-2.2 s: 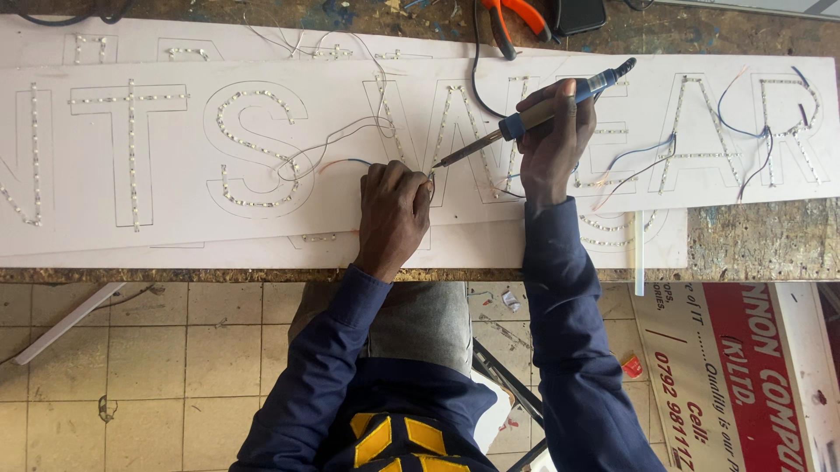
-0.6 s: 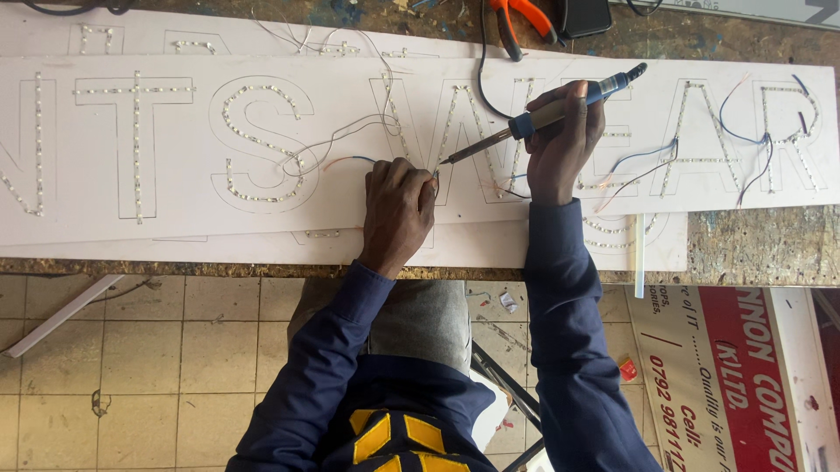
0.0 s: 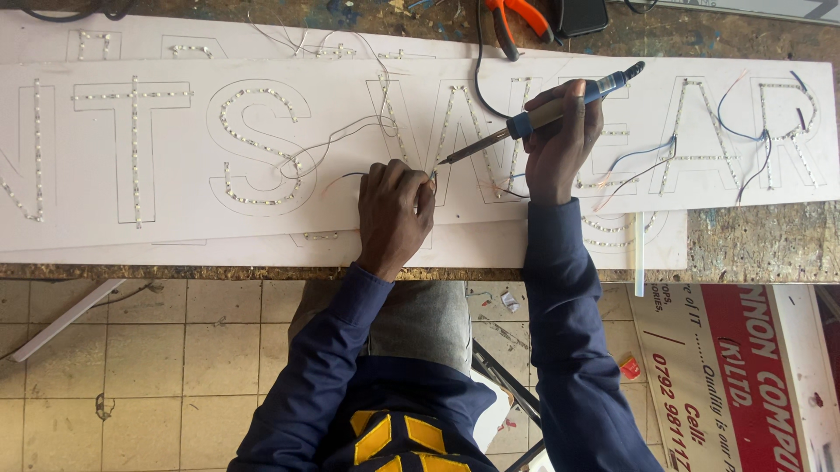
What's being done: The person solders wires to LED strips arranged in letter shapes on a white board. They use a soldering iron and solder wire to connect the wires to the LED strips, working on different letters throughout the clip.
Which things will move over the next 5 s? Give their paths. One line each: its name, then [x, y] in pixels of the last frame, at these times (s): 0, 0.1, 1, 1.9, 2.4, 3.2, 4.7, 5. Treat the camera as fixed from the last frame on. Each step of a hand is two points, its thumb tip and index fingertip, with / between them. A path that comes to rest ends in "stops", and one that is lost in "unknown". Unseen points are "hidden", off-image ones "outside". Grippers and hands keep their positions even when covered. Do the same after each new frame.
blue-handled soldering iron: [532, 121] [531, 120] [543, 115] [544, 113] [538, 111] [538, 112] [526, 106] [543, 98]
blue and black wire pair: [365, 174] [365, 173] [362, 171] [361, 172] [359, 175] [360, 175] [395, 195] [395, 195]
thin silver solder wire: [352, 125] [352, 125] [352, 125] [352, 125] [352, 125] [352, 125] [369, 85] [326, 18]
left hand: [423, 184]/[424, 189] [423, 183]/[426, 183] [430, 190]/[427, 184] [425, 204]/[428, 188] [422, 205]/[428, 189] [419, 200]/[426, 191] [368, 121]/[375, 119] [320, 13]/[323, 3]
right hand: [582, 83]/[545, 105] [583, 82]/[545, 105] [597, 77]/[565, 93] [591, 74]/[572, 85] [583, 75]/[565, 85] [583, 76]/[564, 86] [576, 103]/[560, 99] [591, 105]/[576, 100]

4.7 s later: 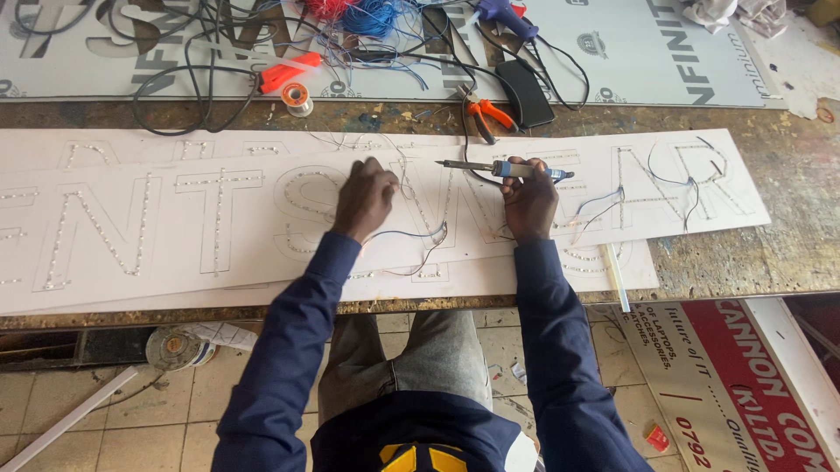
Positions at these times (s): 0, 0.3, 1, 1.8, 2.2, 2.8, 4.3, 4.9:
blue-handled soldering iron: [505, 169] [517, 163] [516, 166] [508, 154] [467, 164] [390, 142] [453, 72] [449, 79]
white board with LED letters: [312, 210] [312, 210] [312, 210] [318, 211] [317, 210] [318, 217] [403, 194] [451, 187]
thin silver solder wire: [390, 164] [362, 121] [343, 107] [339, 115] stops
left hand: [389, 188]/[394, 187] [360, 117]/[362, 111] [365, 152]/[352, 105] [388, 167]/[370, 148] [362, 170]/[340, 153] [369, 173]/[334, 150] [408, 138]/[379, 126] [441, 125]/[432, 128]
right hand: [540, 163]/[529, 162] [552, 164]/[541, 162] [551, 165]/[540, 163] [527, 166]/[525, 156] [508, 173]/[490, 157] [392, 184]/[381, 174] [453, 127]/[441, 110] [435, 127]/[431, 114]

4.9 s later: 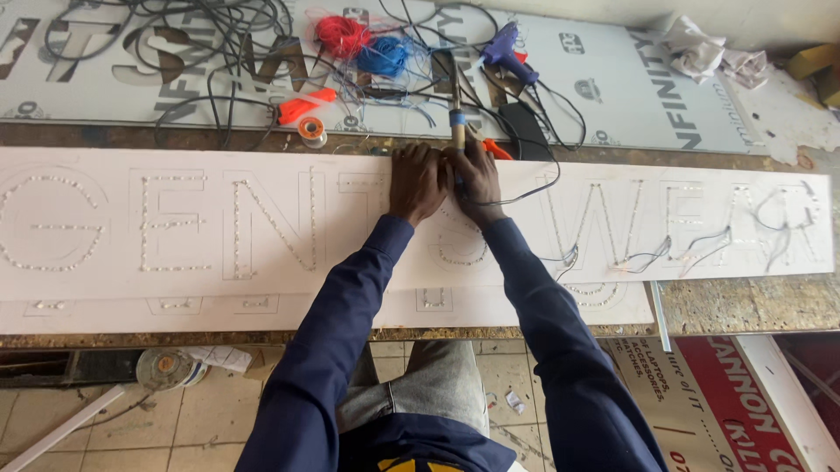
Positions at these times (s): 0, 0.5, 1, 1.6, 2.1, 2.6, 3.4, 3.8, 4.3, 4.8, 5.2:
blue-handled soldering iron: [457, 121] [455, 140] [467, 190] [502, 184] [496, 183] [490, 189] [466, 201] [489, 191] [471, 193] [499, 190] [520, 202]
thin silver solder wire: [350, 146] [350, 146] [350, 146] [350, 146] [437, 151] [417, 172] [413, 175] [404, 174] [404, 183] [384, 184] [388, 185]
left hand: [447, 161]/[439, 163] [408, 183]/[389, 170] [398, 185]/[384, 172] [400, 181]/[394, 162] [439, 170]/[443, 167] [446, 218]/[449, 220] [451, 222]/[450, 225] [420, 193]/[419, 201] [447, 217]/[449, 219] [435, 212]/[437, 215] [436, 212]/[434, 218]
right hand: [442, 163]/[439, 151] [452, 174]/[445, 168] [460, 226]/[457, 209] [483, 217]/[490, 196] [477, 214]/[481, 194] [462, 231]/[471, 210] [463, 236]/[454, 224] [478, 218]/[473, 214] [465, 223]/[459, 218] [486, 219]/[489, 202] [554, 215]/[532, 198]

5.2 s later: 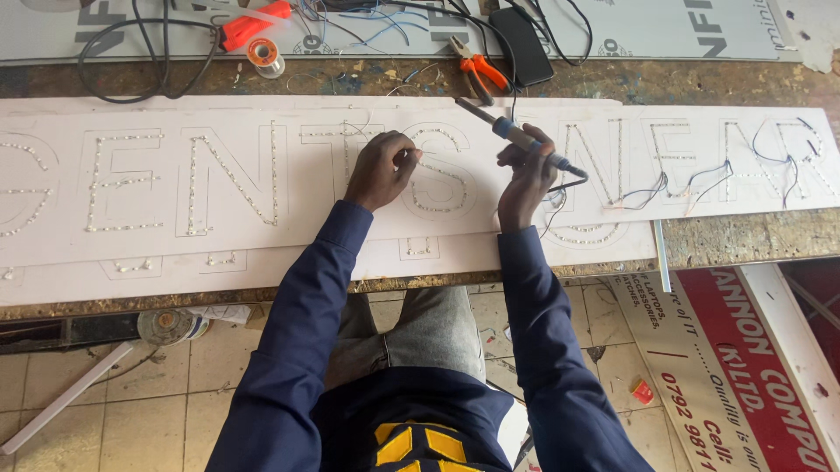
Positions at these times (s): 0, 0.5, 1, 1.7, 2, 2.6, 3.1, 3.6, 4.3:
blue-handled soldering iron: [512, 132] [543, 146] [533, 113] [490, 168] [539, 153] [541, 157] [522, 134] [525, 128] [531, 129]
thin silver solder wire: [358, 121] [355, 122] [353, 122] [356, 124] [361, 127] [385, 127] stops
left hand: [416, 150]/[415, 157] [407, 140]/[406, 151] [408, 144]/[407, 151] [410, 147]/[407, 152] [418, 152]/[416, 161] [435, 177]/[429, 184] [437, 179]/[430, 182] [452, 180]/[452, 184] [446, 167]/[440, 173]
right hand: [552, 146]/[526, 127] [590, 140]/[564, 145] [549, 123]/[555, 118] [495, 187]/[499, 178] [593, 152]/[572, 146] [591, 135]/[569, 141] [562, 95]/[543, 109] [565, 90]/[546, 104] [571, 94]/[554, 107]

